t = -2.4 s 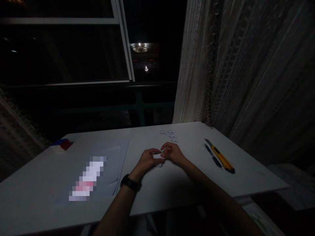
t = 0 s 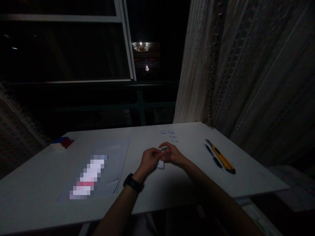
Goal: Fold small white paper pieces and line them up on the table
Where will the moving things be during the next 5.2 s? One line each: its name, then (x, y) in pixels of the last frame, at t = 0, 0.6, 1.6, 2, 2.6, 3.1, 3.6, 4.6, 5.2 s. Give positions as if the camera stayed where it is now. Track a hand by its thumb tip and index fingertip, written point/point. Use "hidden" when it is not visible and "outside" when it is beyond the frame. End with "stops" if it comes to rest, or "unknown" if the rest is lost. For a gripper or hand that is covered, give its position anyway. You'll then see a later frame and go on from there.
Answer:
small folded white paper: (161, 163) (161, 161) (159, 159) (159, 158) (157, 157) (158, 158) (154, 155) (159, 153) (159, 154)
left hand: (163, 154)/(162, 154) (164, 154)/(163, 154) (162, 151)/(160, 151) (161, 150)/(159, 151) (159, 150)/(158, 149) (161, 151)/(159, 150) (155, 146)/(153, 146) (158, 148)/(156, 147) (160, 149)/(157, 149)
right hand: (162, 161)/(160, 149) (161, 161)/(160, 150) (161, 160)/(159, 149) (159, 160)/(160, 149) (158, 158)/(159, 148) (158, 159)/(159, 147) (157, 162)/(158, 154) (160, 154)/(162, 148) (160, 153)/(160, 153)

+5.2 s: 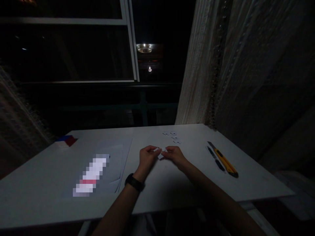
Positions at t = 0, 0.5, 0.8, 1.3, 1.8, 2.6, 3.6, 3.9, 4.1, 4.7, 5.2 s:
right hand: (162, 154)/(162, 154) (163, 152)/(168, 155) (164, 150)/(165, 152) (165, 149)/(165, 148) (165, 149)/(166, 150) (165, 147)/(164, 142) (164, 151)/(163, 149) (163, 151)/(164, 150) (163, 150)/(165, 149) (164, 150)/(164, 146) (165, 151)/(164, 144)

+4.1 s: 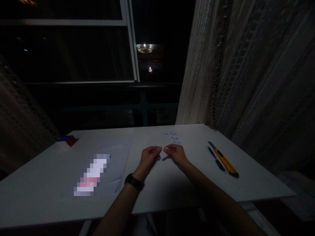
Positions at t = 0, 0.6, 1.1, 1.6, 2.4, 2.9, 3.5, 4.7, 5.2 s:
right hand: (163, 150)/(165, 149) (164, 150)/(164, 146) (165, 151)/(164, 144) (164, 154)/(162, 149) (163, 152)/(161, 149) (166, 158)/(163, 143) (164, 159)/(160, 150) (166, 148)/(166, 149) (167, 147)/(166, 149)

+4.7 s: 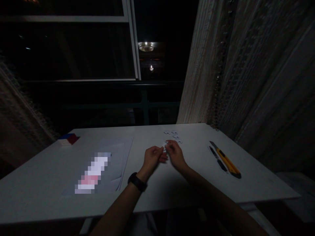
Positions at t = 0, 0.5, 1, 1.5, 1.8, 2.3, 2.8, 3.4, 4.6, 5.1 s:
left hand: (165, 148)/(162, 152) (167, 150)/(163, 152) (162, 146)/(164, 151) (162, 148)/(163, 151) (163, 149)/(165, 152) (168, 150)/(168, 154) (166, 149)/(166, 152) (167, 150)/(165, 152) (169, 154)/(166, 156) (168, 153)/(166, 155)
right hand: (167, 147)/(167, 149) (168, 146)/(167, 148) (168, 145)/(167, 146) (165, 148)/(165, 149) (166, 149)/(166, 150) (168, 148)/(168, 150) (168, 148)/(167, 149) (166, 149)/(168, 141) stops

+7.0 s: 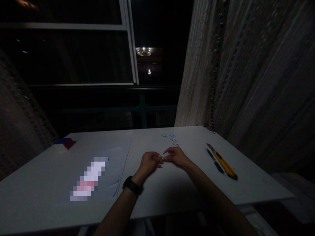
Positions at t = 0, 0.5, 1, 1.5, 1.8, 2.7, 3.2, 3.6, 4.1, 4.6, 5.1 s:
small folded white paper: (164, 156) (163, 156) (163, 158) (163, 159) (164, 159) (162, 150) (157, 148) (159, 153) stops
left hand: (164, 157)/(162, 158) (162, 154)/(160, 156) (161, 155)/(161, 155) (163, 155)/(162, 154) (163, 155)/(162, 154) (163, 154)/(161, 149) (158, 151)/(154, 147) (160, 152)/(158, 148) (159, 150)/(159, 149) (155, 148)/(160, 152) (159, 151)/(159, 148)
right hand: (163, 159)/(164, 156) (163, 160)/(163, 154) (162, 164)/(162, 155) (163, 165)/(162, 155) (163, 166)/(163, 155) (162, 155)/(163, 156) (162, 154)/(163, 150) (162, 153)/(161, 150) (160, 157)/(161, 151) (159, 158)/(160, 152) (162, 154)/(163, 152)

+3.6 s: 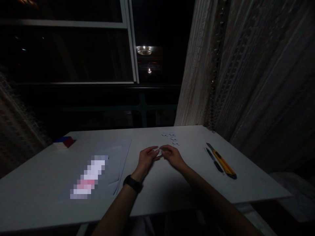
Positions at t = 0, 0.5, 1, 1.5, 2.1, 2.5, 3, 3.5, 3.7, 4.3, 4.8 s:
left hand: (160, 151)/(158, 147) (159, 149)/(159, 148) (155, 147)/(159, 151) (159, 150)/(159, 147) (160, 151)/(160, 149) stops

